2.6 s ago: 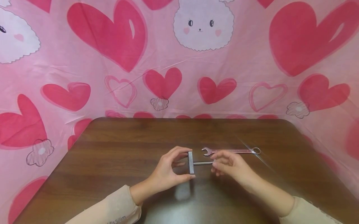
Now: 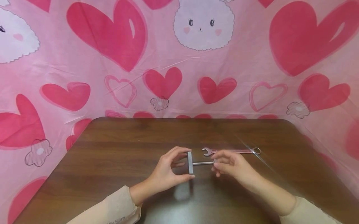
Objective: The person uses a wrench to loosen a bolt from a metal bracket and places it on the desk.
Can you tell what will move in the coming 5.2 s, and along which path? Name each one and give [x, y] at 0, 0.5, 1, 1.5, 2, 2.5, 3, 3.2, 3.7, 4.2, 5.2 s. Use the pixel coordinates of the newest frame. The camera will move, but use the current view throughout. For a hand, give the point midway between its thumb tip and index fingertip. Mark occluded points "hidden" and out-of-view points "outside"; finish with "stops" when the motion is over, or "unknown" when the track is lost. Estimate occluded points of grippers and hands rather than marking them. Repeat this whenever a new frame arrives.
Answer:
gray metal bracket block: [190, 163] [191, 163] [190, 163] [191, 163] [191, 163] [190, 162] [193, 162] [192, 163] [188, 164] [185, 161] [178, 155]
long silver hex bolt: [204, 163] [204, 163] [204, 163] [206, 163] [205, 163] [204, 163] [207, 163] [206, 163] [204, 165] [206, 165] [213, 164]
left hand: [193, 165] [194, 165] [194, 165] [194, 165] [194, 165] [194, 164] [196, 165] [195, 165] [192, 167] [187, 164] [177, 156]
right hand: [214, 164] [215, 163] [214, 164] [215, 165] [215, 162] [215, 162] [217, 163] [215, 164] [214, 166] [216, 166] [222, 165]

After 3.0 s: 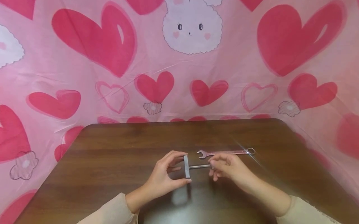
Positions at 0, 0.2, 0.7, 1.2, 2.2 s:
gray metal bracket block: [187, 167] [186, 167] [182, 169] [179, 166] [172, 160]
left hand: [190, 169] [189, 170] [185, 171] [181, 169] [172, 160]

